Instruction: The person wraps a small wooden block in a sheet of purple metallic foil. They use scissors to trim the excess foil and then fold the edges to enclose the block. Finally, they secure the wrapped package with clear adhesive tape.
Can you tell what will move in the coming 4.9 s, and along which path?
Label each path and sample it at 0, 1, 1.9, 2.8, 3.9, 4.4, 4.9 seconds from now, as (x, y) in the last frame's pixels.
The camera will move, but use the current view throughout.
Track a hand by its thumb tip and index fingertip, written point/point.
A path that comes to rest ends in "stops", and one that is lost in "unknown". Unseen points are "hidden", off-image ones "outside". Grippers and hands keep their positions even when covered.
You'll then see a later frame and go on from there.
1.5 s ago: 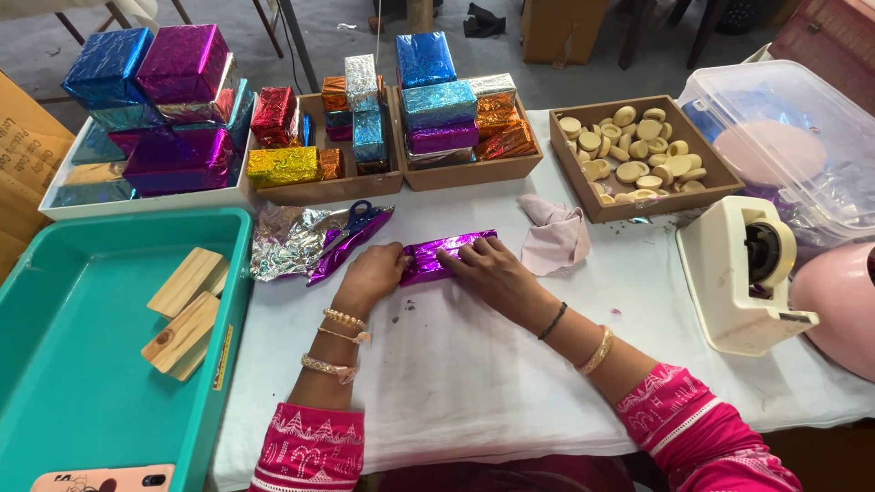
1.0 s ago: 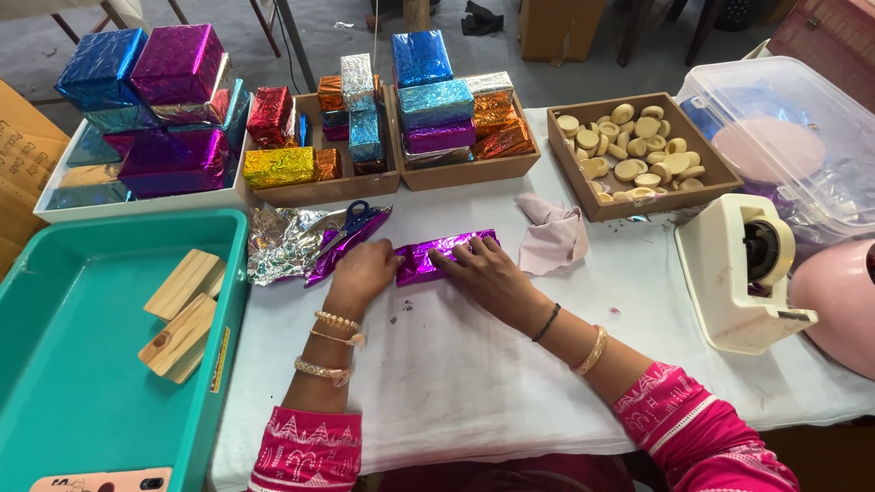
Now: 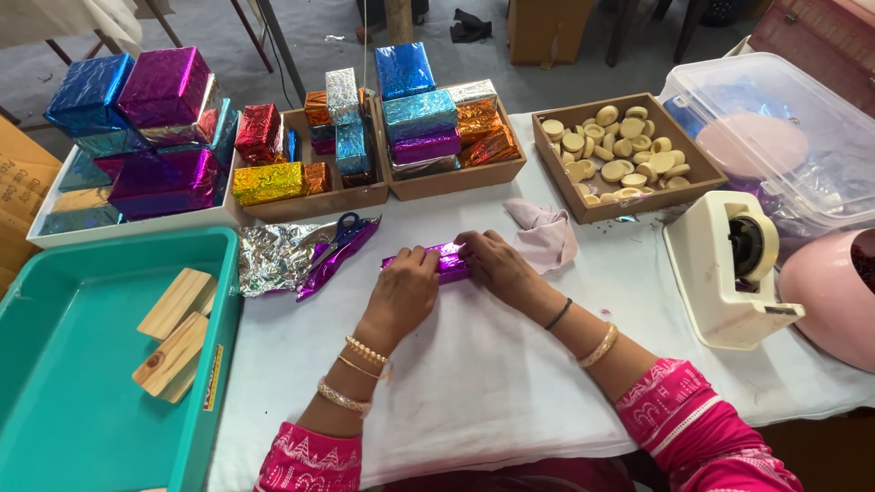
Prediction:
left hand: (431, 274)/(434, 260) (452, 290)/(448, 250) (447, 289)/(445, 251) stops
right hand: (469, 264)/(459, 242) (630, 193)/(642, 197) (628, 192)/(636, 189) (619, 181)/(620, 183) (483, 228)/(479, 224) (568, 204)/(559, 218) (627, 186)/(626, 193)

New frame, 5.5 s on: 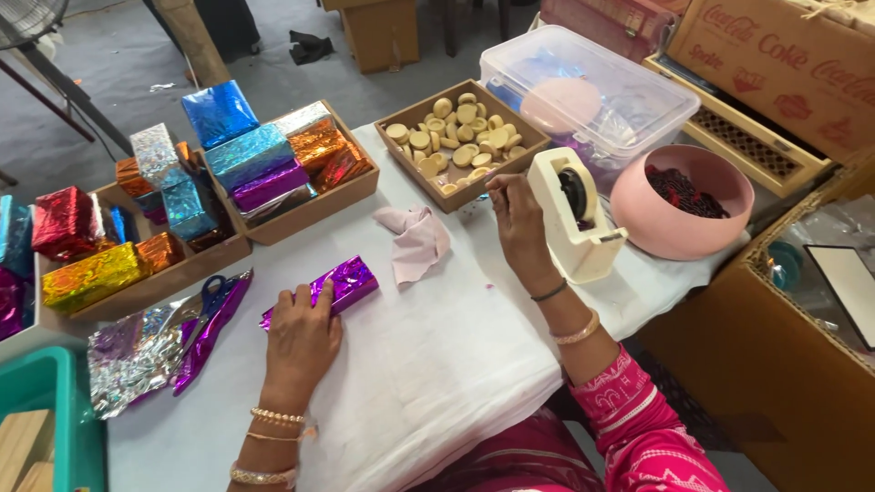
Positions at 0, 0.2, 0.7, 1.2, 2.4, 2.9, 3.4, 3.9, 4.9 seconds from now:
right hand: (490, 188)/(495, 186) (506, 194)/(498, 188) (505, 220)/(504, 200) (616, 215)/(628, 220) (612, 219)/(615, 216) (613, 245)/(628, 233) (619, 249)/(626, 248) (582, 268)/(591, 260) (335, 287)/(325, 273)

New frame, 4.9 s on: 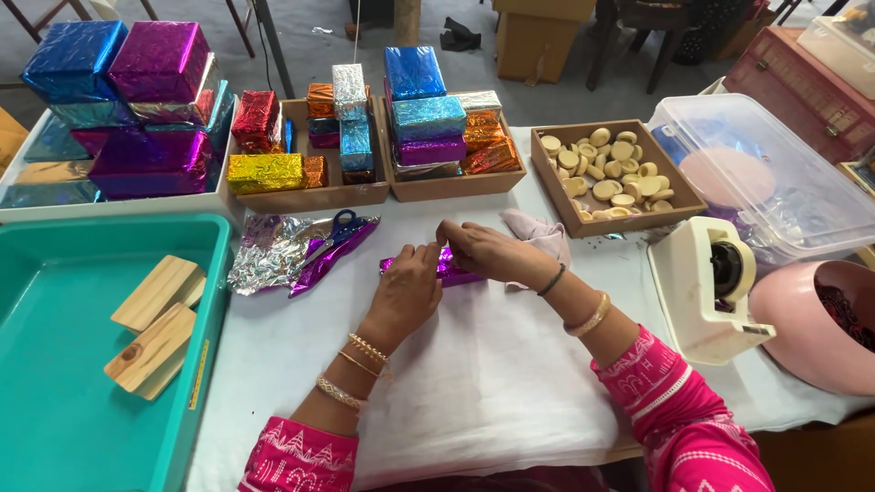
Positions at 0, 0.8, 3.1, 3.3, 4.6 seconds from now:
block wrapped in purple foil: (436, 267) (438, 269) (441, 262) (441, 263) (426, 250)
left hand: (437, 282)/(435, 250) (437, 278)/(438, 256) (444, 287)/(441, 249) (440, 291)/(438, 244) (436, 251)/(410, 218)

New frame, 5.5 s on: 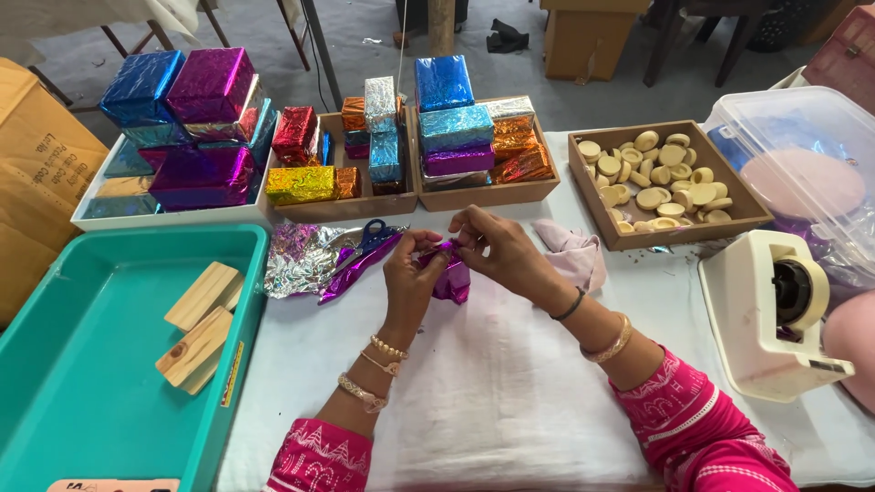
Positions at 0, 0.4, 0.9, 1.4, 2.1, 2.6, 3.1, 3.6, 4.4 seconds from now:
left hand: (448, 251)/(441, 239) (450, 247)/(443, 237) (442, 246)/(440, 238) (444, 261)/(425, 254) (445, 258)/(441, 254) (453, 268)/(452, 250) stops
right hand: (459, 252)/(458, 231) (457, 252)/(462, 224) (450, 256)/(455, 236) (456, 254)/(457, 232) (456, 253)/(453, 233) (461, 246)/(458, 226) (462, 240)/(446, 218) (456, 236)/(449, 233) (460, 256)/(452, 246)

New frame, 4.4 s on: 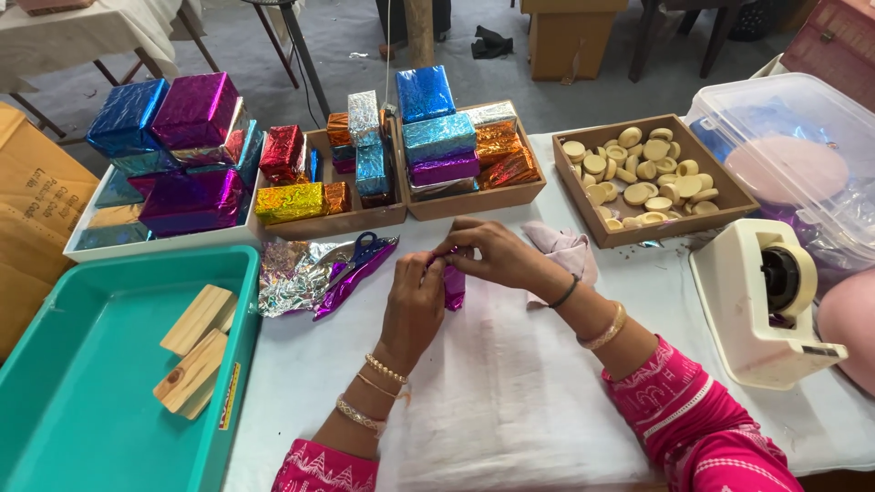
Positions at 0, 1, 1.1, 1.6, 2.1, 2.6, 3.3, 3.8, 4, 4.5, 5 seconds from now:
right hand: (446, 262)/(438, 252) (458, 252)/(460, 238) (471, 232)/(475, 220) (457, 251)/(450, 243) (454, 260)/(452, 251) (463, 271)/(451, 258) (693, 257)/(691, 245) (837, 287)/(853, 278) (797, 293)/(804, 293) (798, 304)/(806, 306) (809, 327)/(838, 317)

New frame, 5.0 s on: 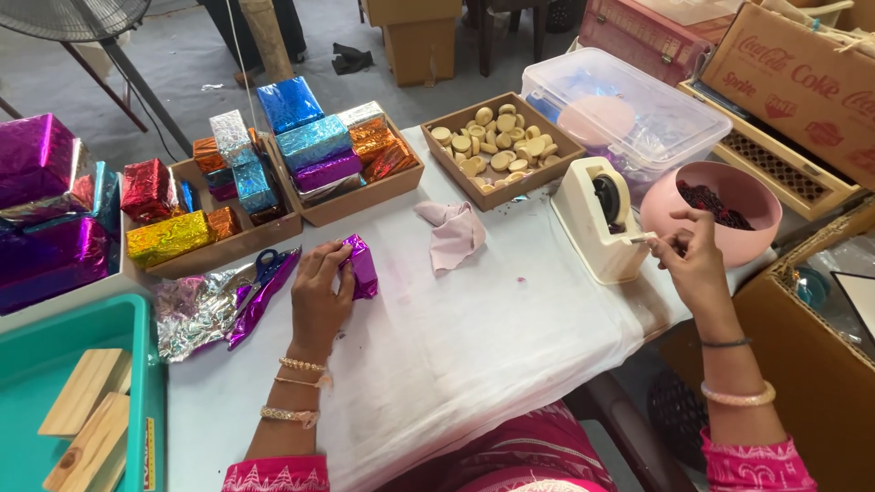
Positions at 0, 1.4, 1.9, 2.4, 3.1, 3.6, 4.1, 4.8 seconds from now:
block wrapped in purple foil: (360, 267) (359, 272) (362, 276) (361, 271) (356, 268) (369, 221) (372, 239) (372, 240)
left hand: (350, 264)/(348, 248) (353, 270)/(347, 257) (353, 270)/(348, 259) (356, 269)/(346, 259) (363, 268)/(341, 236) (344, 236)/(336, 209) (383, 239)/(372, 214) (378, 232)/(370, 213)
right hand: (649, 239)/(665, 226) (381, 242)/(388, 238) (352, 250)/(361, 242) (357, 255)/(360, 236) (377, 258)/(370, 253) (385, 219)/(381, 190) (382, 225)/(383, 195) (380, 218)/(375, 209)

